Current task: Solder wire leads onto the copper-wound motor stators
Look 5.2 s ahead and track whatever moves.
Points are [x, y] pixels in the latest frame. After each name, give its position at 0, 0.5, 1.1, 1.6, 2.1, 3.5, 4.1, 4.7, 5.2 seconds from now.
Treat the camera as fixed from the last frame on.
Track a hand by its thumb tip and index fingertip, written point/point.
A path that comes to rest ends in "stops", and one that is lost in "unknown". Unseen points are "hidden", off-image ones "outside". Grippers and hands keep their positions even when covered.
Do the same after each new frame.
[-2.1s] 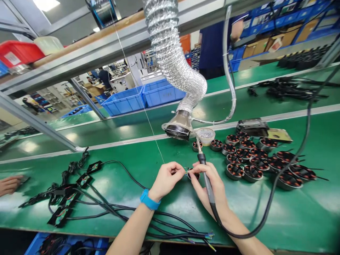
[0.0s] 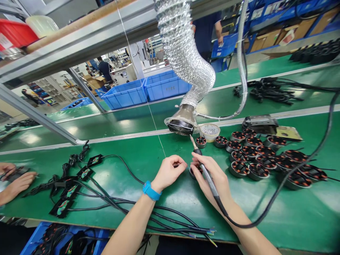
soldering iron: [207, 176] [204, 178] [242, 189] [239, 190] [242, 189] [207, 180] [205, 183] [209, 183] [211, 182]
left hand: [188, 165]/[186, 168] [188, 167]/[188, 171] [188, 169]/[187, 171] [189, 169]/[188, 171] [189, 169]/[188, 171] [190, 168]/[189, 172] [192, 173]/[189, 176] [188, 171]/[188, 174] [189, 171]/[188, 175]
right hand: [195, 166]/[192, 155] [194, 168]/[189, 158] [217, 173]/[211, 171] [216, 175]/[208, 175] [220, 174]/[211, 173] [196, 169]/[193, 157] [197, 174]/[190, 163] [199, 174]/[195, 164] [198, 172]/[196, 162]

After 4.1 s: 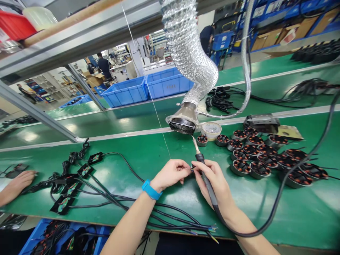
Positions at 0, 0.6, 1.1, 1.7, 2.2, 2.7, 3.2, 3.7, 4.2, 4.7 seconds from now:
soldering iron: [207, 181] [211, 181] [214, 180] [247, 208] [243, 205] [245, 205] [247, 205] [245, 204] [217, 183] [212, 184]
copper-wound motor stator: [194, 171] [196, 169] [197, 170] [198, 170] [198, 170] [198, 170] [198, 170] [198, 170] [198, 170] [203, 176]
right hand: [199, 172]/[193, 162] [201, 172]/[197, 162] [200, 170]/[199, 160] [226, 188]/[217, 187] [222, 186]/[213, 185] [225, 185]/[215, 184] [227, 186]/[217, 183] [225, 184]/[216, 179] [203, 174]/[205, 158] [203, 178]/[200, 165]

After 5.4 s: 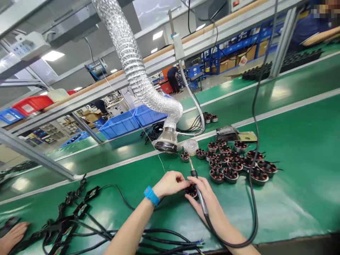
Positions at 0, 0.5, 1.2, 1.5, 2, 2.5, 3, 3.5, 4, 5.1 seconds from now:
soldering iron: [200, 195] [201, 194] [200, 194] [200, 194] [197, 194] [193, 193] [188, 193] [188, 195] [185, 196] [184, 198]
copper-wound motor stator: [192, 191] [192, 191] [191, 190] [191, 190] [188, 190] [186, 191] [182, 192] [182, 194] [179, 192] [178, 195]
black cable with controller board: [119, 189] [118, 190] [117, 189] [116, 190] [114, 190] [114, 190] [112, 190] [112, 192] [110, 192] [114, 193]
left hand: [189, 183]/[185, 186] [187, 184]/[181, 193] [184, 189]/[182, 190] [182, 190]/[182, 193] [185, 189]/[179, 189] [184, 188]/[181, 192] [180, 192]/[176, 193] [176, 191]/[176, 193] [180, 193]/[173, 196] [175, 188]/[174, 199]
right hand: [191, 192]/[188, 178] [191, 192]/[188, 178] [190, 191]/[187, 179] [190, 190]/[188, 179] [189, 188]/[185, 180] [184, 188]/[180, 180] [180, 189]/[175, 183] [179, 191]/[174, 184] [177, 191]/[171, 186] [178, 194]/[169, 186]

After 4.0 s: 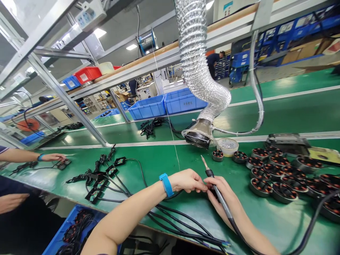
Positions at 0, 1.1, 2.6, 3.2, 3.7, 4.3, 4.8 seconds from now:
soldering iron: [220, 196] [218, 198] [220, 200] [220, 200] [220, 201] [221, 202] [245, 198]
copper-wound motor stator: [212, 190] [209, 192] [210, 193] [211, 194] [211, 195] [211, 196] [191, 162]
black cable with controller board: [141, 166] [145, 168] [145, 168] [146, 167] [145, 167] [146, 169] [150, 184]
left hand: [215, 191]/[202, 191] [208, 185]/[202, 194] [206, 189]/[199, 194] [204, 183]/[198, 187] [206, 188]/[200, 190] [206, 186]/[201, 191] [187, 153]/[184, 157]
right hand: [209, 188]/[204, 181] [210, 191]/[201, 181] [210, 192]/[204, 183] [211, 192]/[204, 182] [209, 195]/[204, 184] [209, 195]/[204, 185] [238, 191]/[232, 179]

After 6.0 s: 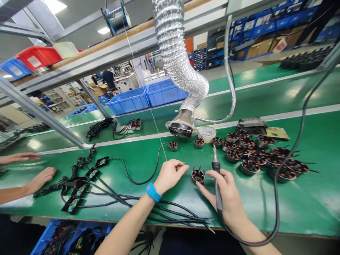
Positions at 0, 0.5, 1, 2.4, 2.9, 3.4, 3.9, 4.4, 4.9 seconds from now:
soldering iron: [218, 188] [214, 181] [211, 182] [212, 180] [215, 179] [212, 177] [213, 171] [200, 177] [203, 173]
black cable with controller board: [170, 207] [170, 207] [170, 207] [154, 201] [150, 203] [170, 202] stops
thin solder wire: [161, 142] [164, 141] [166, 139] [157, 147] [157, 147] [171, 141] [167, 140] [164, 136] [164, 140]
left hand: [188, 166]/[187, 168] [190, 170]/[188, 175] [192, 166]/[187, 173] [194, 215]/[190, 211] [195, 195]/[190, 192] [196, 173]/[199, 172] [192, 166]/[192, 169] [181, 159]/[182, 163] [188, 167]/[188, 171]
right hand: [203, 182]/[206, 172] [201, 179]/[201, 167] [199, 180]/[198, 169] [196, 176]/[199, 166] [199, 175]/[204, 165] [199, 175]/[200, 165] [196, 165]/[199, 160] [186, 167]/[189, 166] [188, 164]/[190, 159]

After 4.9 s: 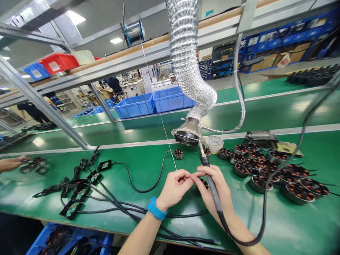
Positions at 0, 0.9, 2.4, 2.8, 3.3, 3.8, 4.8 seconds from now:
soldering iron: [212, 187] [243, 192] [241, 191] [227, 190] [208, 185] [215, 191] [243, 208]
right hand: [196, 175]/[198, 170] [222, 179]/[214, 179] [220, 178]/[212, 178] [208, 176]/[204, 170] [199, 177]/[194, 167] [203, 181]/[199, 171] [221, 195]/[215, 192]

